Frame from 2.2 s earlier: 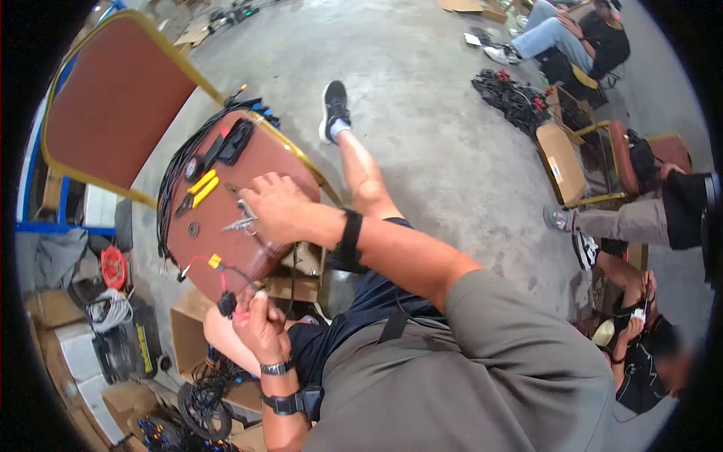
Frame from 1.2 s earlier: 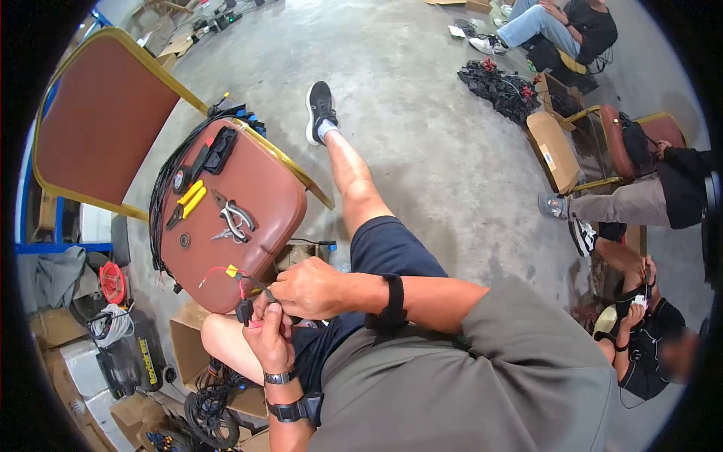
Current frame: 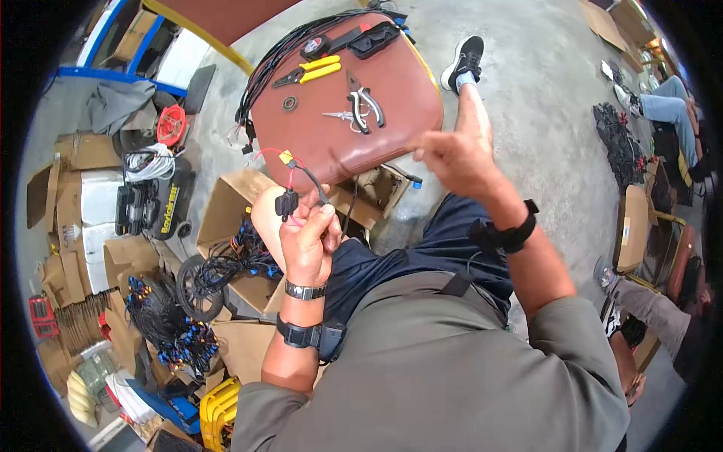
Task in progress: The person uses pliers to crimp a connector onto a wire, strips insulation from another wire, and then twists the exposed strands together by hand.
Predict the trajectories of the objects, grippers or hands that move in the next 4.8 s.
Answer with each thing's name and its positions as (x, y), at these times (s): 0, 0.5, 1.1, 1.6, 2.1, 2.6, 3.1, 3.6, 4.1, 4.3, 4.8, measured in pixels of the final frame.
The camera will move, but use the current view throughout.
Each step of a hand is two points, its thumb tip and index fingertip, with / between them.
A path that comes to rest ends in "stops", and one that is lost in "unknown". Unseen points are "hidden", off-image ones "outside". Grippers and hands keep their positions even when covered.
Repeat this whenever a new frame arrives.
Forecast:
red and black wire harness with yellow connector and fuse holder: (307, 176) (300, 187) (343, 187) (343, 186) (362, 190) (349, 189) (347, 182) (348, 182) (351, 178) (358, 161) (377, 134)
left hand: (331, 208)/(328, 188) (325, 217)/(324, 197) (366, 227)/(358, 190) (357, 222)/(362, 201) (364, 224)/(362, 206) (348, 226)/(347, 205) (347, 218)/(351, 198) (348, 214)/(354, 192) (357, 215)/(368, 205) (358, 211)/(365, 207) (343, 201)/(344, 187)
right hand: (431, 151)/(420, 145) (403, 172)/(398, 166) (361, 209)/(365, 204) (368, 210)/(372, 224) (369, 210)/(378, 217) (360, 212)/(365, 226) (366, 214)/(370, 215) (364, 204)/(373, 201) (355, 182)/(349, 184) (359, 164)/(362, 176) (382, 130)/(391, 142)

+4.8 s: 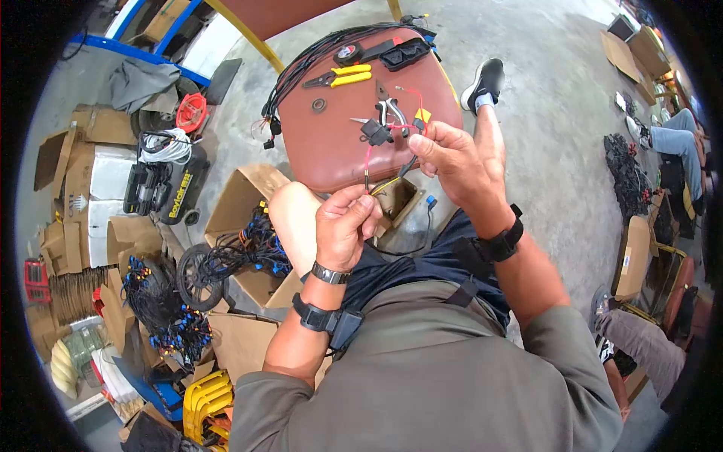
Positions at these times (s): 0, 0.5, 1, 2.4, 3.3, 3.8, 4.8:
red and black wire harness with yellow connector and fuse holder: (407, 141) (423, 166) (412, 166) (364, 179) (386, 173) (351, 183) (342, 165)
needle-nose pliers with black and white handles: (387, 107) (387, 107) (387, 107) (387, 107) (387, 107) (387, 107) (408, 193)
left hand: (367, 200)/(370, 188) (365, 204)/(372, 195) (360, 205)/(366, 198) (331, 191)/(337, 189) (375, 209)/(373, 202) (351, 214)/(356, 209) (344, 197)/(347, 188)
right hand: (412, 138)/(419, 150) (397, 184)/(392, 184) (393, 192)/(387, 195) (388, 220)/(396, 216) (390, 210)/(389, 214) (398, 163)/(396, 147) (419, 209)/(406, 202)

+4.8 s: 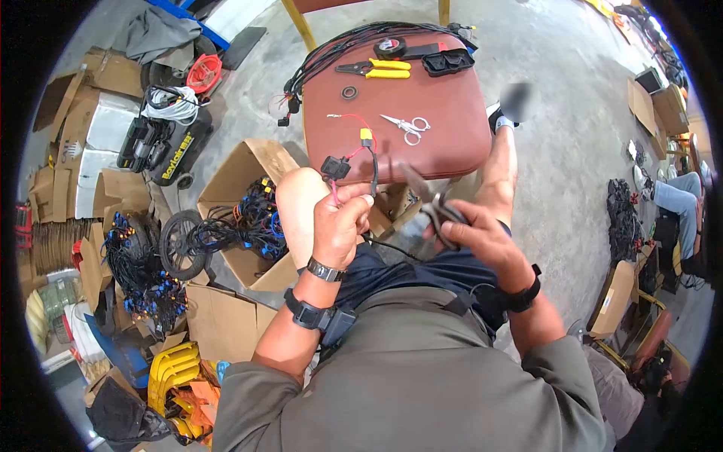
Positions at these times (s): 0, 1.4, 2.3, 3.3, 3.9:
red and black wire harness with yellow connector and fuse holder: (372, 164) (375, 162) (387, 169) (392, 174) (406, 187)
needle-nose pliers with black and white handles: (434, 207) (402, 227) (410, 236) (411, 238) (430, 245)
left hand: (368, 198)/(372, 190) (375, 204)/(380, 191) (382, 211)/(390, 196) (394, 215)/(395, 196) (396, 230)/(402, 216)
right hand: (444, 227)/(430, 216) (423, 246)/(400, 240) (422, 253)/(404, 256) (420, 249)/(406, 256) (440, 252)/(435, 266)

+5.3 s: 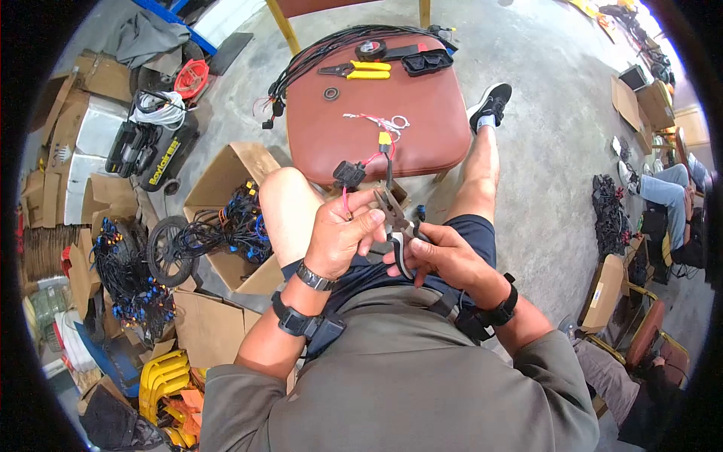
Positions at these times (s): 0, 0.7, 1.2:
left hand: (379, 211)/(385, 194) (379, 217)/(387, 209) (378, 217)/(387, 211)
right hand: (414, 239)/(395, 245) (417, 239)/(410, 251) (429, 235)/(413, 249)

